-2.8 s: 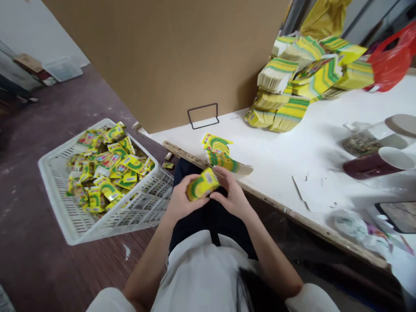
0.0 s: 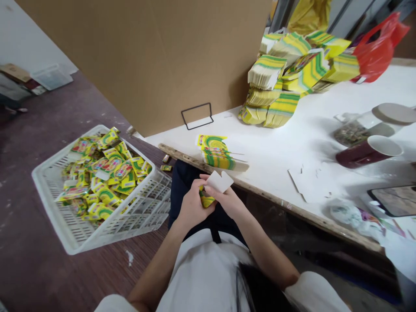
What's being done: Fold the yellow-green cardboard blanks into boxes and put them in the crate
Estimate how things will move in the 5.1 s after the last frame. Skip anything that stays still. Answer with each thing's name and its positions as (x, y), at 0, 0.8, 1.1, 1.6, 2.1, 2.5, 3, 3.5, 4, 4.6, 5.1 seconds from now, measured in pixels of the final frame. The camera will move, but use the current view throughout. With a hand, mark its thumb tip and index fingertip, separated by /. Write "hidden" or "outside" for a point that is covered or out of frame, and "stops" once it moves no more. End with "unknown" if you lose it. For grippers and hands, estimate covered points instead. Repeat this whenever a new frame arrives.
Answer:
yellow-green cardboard box: (209, 194) (206, 195) (197, 186) hidden hidden hidden hidden hidden hidden hidden hidden
yellow-green cardboard box: hidden hidden hidden (213, 150) (218, 149) (220, 147) (181, 186) (190, 189) (196, 184) (205, 193) (212, 199)
left hand: (214, 202)/(207, 185) (206, 208)/(205, 188) (198, 198)/(191, 180) (148, 187)/(150, 184) (173, 183)/(172, 181) (178, 186)/(180, 182) (171, 183)/(184, 177) unknown
right hand: (205, 187)/(201, 175) (211, 204)/(206, 196) (205, 194)/(210, 165) (213, 162)/(210, 142) (227, 155)/(230, 153) (227, 155)/(231, 152) (193, 201)/(199, 198) (196, 200)/(204, 196) (198, 195)/(199, 189) (208, 197)/(205, 183) (213, 191)/(206, 179)

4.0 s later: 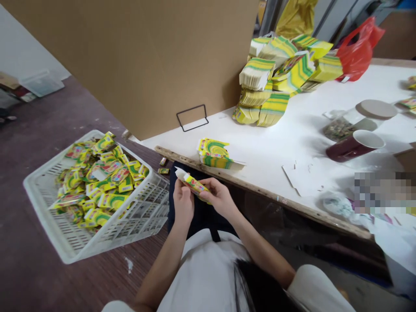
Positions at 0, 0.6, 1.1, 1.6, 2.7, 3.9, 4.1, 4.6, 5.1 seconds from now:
yellow-green cardboard box: (194, 184) (203, 192) (210, 198) (206, 190) hidden hidden hidden hidden hidden
yellow-green cardboard box: hidden hidden hidden (214, 147) (216, 146) (190, 187) (182, 190) (197, 180) (204, 192)
left hand: (187, 183)/(189, 182) (209, 206)/(203, 183) (213, 205)/(209, 187) (207, 200)/(202, 182) (160, 181)/(164, 180) (188, 185)/(197, 177) (171, 184)/(186, 182) (181, 181)/(182, 173) (208, 200)/(205, 180)
right hand: (196, 194)/(197, 189) (206, 196)/(202, 182) (210, 190)/(203, 179) (212, 191)/(201, 177) (219, 153)/(224, 152) (198, 197)/(203, 192) (190, 209)/(194, 195) (212, 184)/(208, 186) (205, 199)/(196, 189)

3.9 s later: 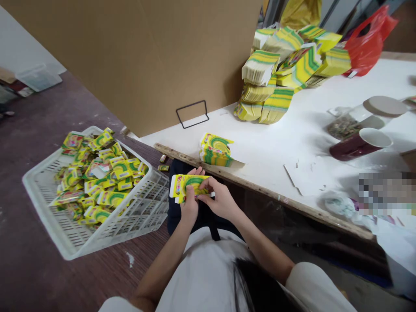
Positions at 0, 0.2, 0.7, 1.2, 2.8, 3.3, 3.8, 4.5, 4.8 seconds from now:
yellow-green cardboard box: (190, 186) (181, 189) (197, 178) (204, 191) (200, 202) hidden hidden hidden hidden
yellow-green cardboard box: hidden hidden hidden hidden (216, 145) (218, 146) (217, 140) (199, 164) (206, 167)
left hand: (187, 183)/(196, 176) (169, 183)/(185, 181) (180, 179)/(181, 171) (208, 199)/(204, 179) (202, 211)/(203, 192) unknown
right hand: (198, 196)/(202, 191) (189, 208)/(194, 193) (212, 183)/(208, 184) (205, 198)/(195, 188) (203, 208)/(198, 202) (223, 151)/(228, 149) (223, 156)/(225, 150) (207, 178)/(209, 171) (220, 173)/(213, 171)

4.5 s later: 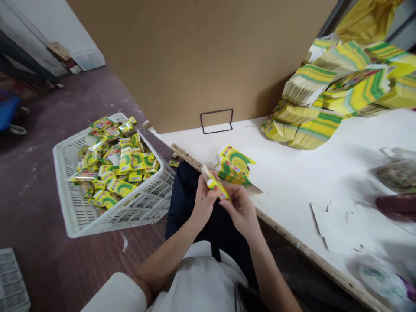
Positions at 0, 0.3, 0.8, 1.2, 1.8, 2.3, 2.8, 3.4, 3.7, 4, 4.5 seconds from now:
yellow-green cardboard box: (216, 185) (223, 191) (227, 206) (222, 205) (220, 198) (141, 174) (137, 188) (132, 200) (136, 210) (145, 213) hidden
left hand: (214, 187)/(217, 181) (196, 187)/(196, 168) (231, 221)/(231, 188) (226, 214)/(222, 183) (217, 211)/(217, 190) (154, 185)/(135, 173) (147, 162)/(142, 156) (133, 183)/(134, 180) (139, 192)/(137, 194) stops
right hand: (220, 201)/(223, 192) (236, 201)/(229, 196) (233, 199)/(242, 178) (229, 206)/(219, 189) (224, 207)/(222, 192) (212, 205)/(214, 183) (212, 206)/(208, 193) (210, 207)/(205, 197) (212, 210)/(206, 200) stops

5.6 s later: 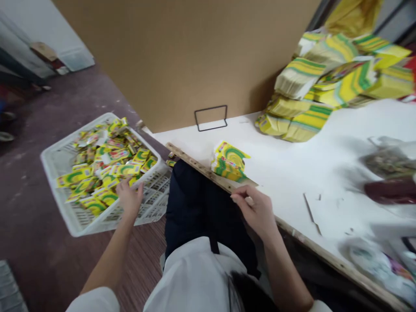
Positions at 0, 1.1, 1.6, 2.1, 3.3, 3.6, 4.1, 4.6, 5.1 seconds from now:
yellow-green cardboard box: (232, 155) (192, 190) (202, 191) (207, 195) (214, 198) (210, 201) (116, 160) hidden hidden
yellow-green cardboard box: hidden hidden hidden hidden hidden hidden (232, 154) (236, 153) (187, 191)
left hand: (144, 182)/(134, 178) (180, 186)/(201, 179) (193, 186)/(201, 183) (205, 197)/(208, 192) (208, 210)/(210, 186) (207, 212)/(211, 194) (137, 175)/(154, 172) (193, 185)/(195, 182) (175, 184)/(194, 186)
right hand: (234, 193)/(233, 197) (200, 212)/(209, 203) (207, 201)/(209, 194) (220, 200)/(218, 201) (222, 201)/(216, 184) (217, 212)/(210, 204) (242, 170)/(245, 164) (242, 167)/(245, 163) (193, 213)/(200, 205)

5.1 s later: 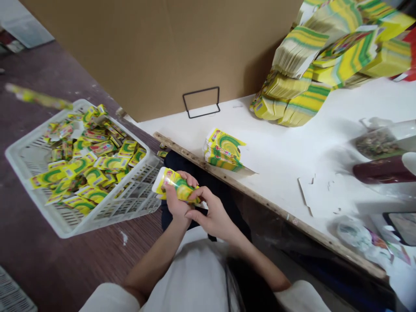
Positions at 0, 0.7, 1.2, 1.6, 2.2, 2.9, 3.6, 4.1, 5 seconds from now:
yellow-green cardboard box: (178, 186) (194, 205) (209, 199) (205, 191) (203, 190) hidden hidden hidden hidden
yellow-green cardboard box: hidden hidden hidden hidden (225, 145) (227, 144) (176, 188) (196, 189) (205, 200)
left hand: (163, 182)/(185, 181) (175, 206)/(186, 171) (213, 209)/(210, 182) (203, 202)/(199, 179) (204, 201)/(200, 179) (181, 177)/(181, 173) (170, 184)/(186, 176) (190, 183)/(190, 181) (213, 209)/(208, 188)
right hand: (186, 210)/(193, 200) (211, 203)/(198, 202) (213, 188)/(206, 178) (212, 194)/(201, 181) (203, 201)/(210, 171) (234, 156)/(240, 151) (191, 206)/(197, 202) (204, 193)/(203, 191) (203, 198)/(207, 170)

